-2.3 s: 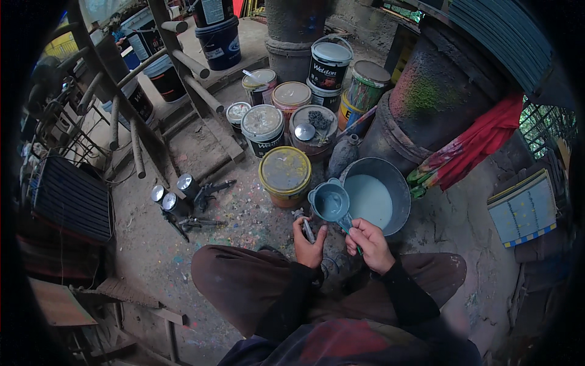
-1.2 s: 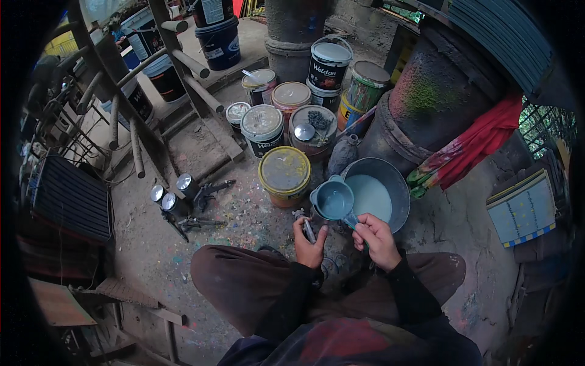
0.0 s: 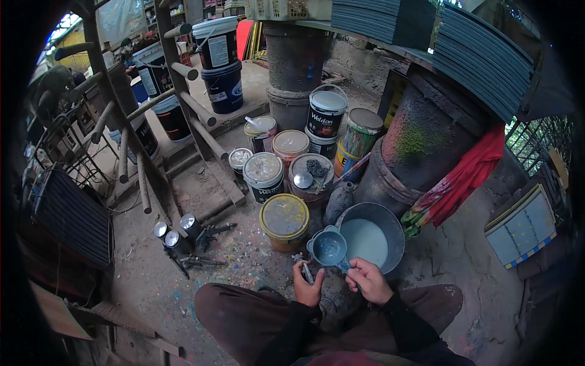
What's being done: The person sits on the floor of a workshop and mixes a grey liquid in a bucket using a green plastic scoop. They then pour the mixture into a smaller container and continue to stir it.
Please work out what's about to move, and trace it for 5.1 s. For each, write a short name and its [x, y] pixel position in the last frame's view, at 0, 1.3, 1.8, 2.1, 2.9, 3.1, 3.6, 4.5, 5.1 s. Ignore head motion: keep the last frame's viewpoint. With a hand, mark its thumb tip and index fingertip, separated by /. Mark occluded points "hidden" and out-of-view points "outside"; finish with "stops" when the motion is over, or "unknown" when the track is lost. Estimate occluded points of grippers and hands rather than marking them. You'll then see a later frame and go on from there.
blue-green plastic strainer scoop: [330, 249] [335, 245] [331, 250] [338, 244] [332, 250] [331, 250] [333, 250] [342, 243] [342, 243]

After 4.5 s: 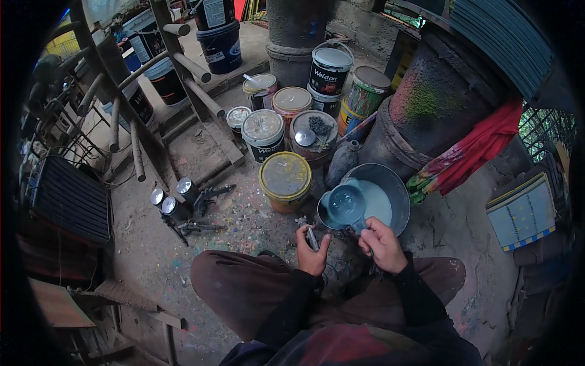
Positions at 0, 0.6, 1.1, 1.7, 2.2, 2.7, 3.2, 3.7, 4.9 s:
blue-green plastic strainer scoop: [346, 206] [347, 206] [338, 210] [333, 215] [338, 211] [341, 208] [334, 215] [347, 208] [337, 217]
right hand: [361, 233]/[360, 235] [364, 231]/[361, 235] [356, 236]/[355, 240] [352, 241]/[348, 245] [357, 237]/[352, 241] [358, 236]/[353, 242] [358, 238]/[353, 244] [358, 238]/[355, 246] [360, 239]/[356, 248]

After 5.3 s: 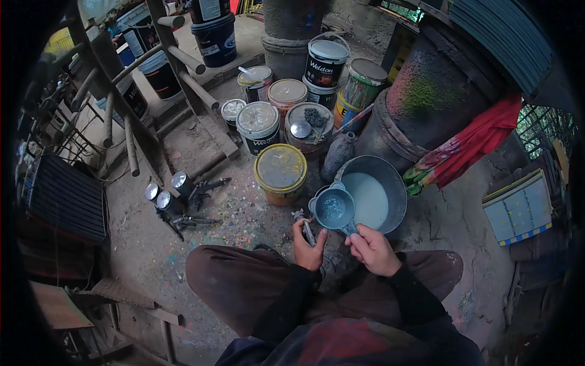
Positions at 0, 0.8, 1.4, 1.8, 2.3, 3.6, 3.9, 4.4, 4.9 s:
blue-green plastic strainer scoop: [335, 210] [336, 209] [337, 209] [339, 207] [344, 202] [336, 209] [342, 204] [336, 208] [348, 200]
right hand: [356, 235]/[352, 243] [360, 232]/[358, 244] [359, 232]/[357, 244] [360, 231]/[356, 243] [355, 235]/[354, 248] [348, 249]/[353, 250] [346, 251]/[352, 250] [347, 249]/[353, 250] [349, 246]/[356, 246]

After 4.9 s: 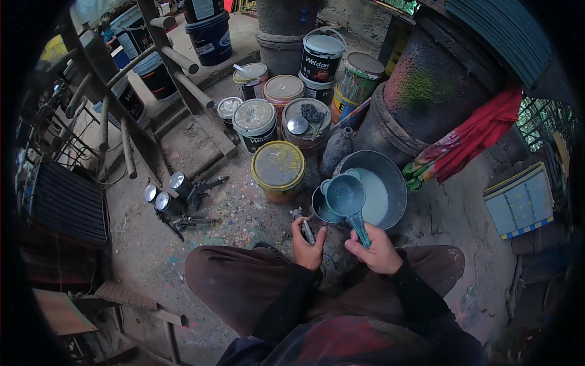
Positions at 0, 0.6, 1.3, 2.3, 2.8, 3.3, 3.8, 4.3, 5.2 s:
blue-green plastic strainer scoop: [346, 197] [333, 207] [342, 201] [348, 196] [337, 204] [366, 186] [352, 195] [355, 195] [352, 191]
left hand: [323, 230]/[308, 221] [324, 230]/[308, 221] [323, 230]/[308, 222] [322, 230]/[307, 222] [322, 229]/[307, 222] [316, 228]/[303, 221] stops
right hand: [347, 244]/[355, 243] [340, 259]/[348, 253] [347, 246]/[354, 248] [348, 248]/[354, 248] [349, 246]/[354, 246] [372, 198]/[374, 203] [363, 201]/[369, 205] [361, 203]/[366, 205] [357, 203]/[363, 206]

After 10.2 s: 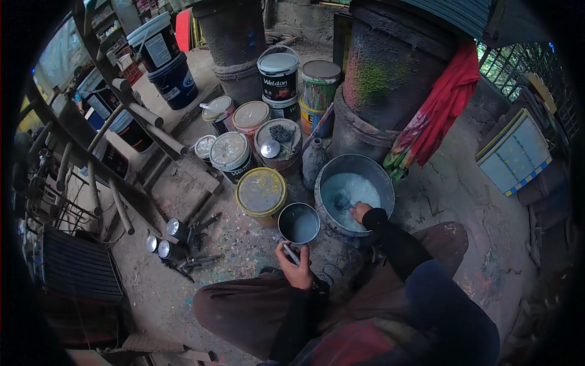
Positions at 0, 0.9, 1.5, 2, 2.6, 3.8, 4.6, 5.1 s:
blue-green plastic strainer scoop: [342, 201] [337, 203] [339, 198] [335, 203] [336, 204] [347, 195] [339, 202] [360, 166]
right hand: [348, 212]/[355, 211] [349, 210]/[355, 207] [348, 211]/[354, 210] [347, 212]/[353, 213] [348, 213]/[354, 213] [351, 209]/[358, 209] [349, 212]/[354, 209] [382, 180]/[383, 171]

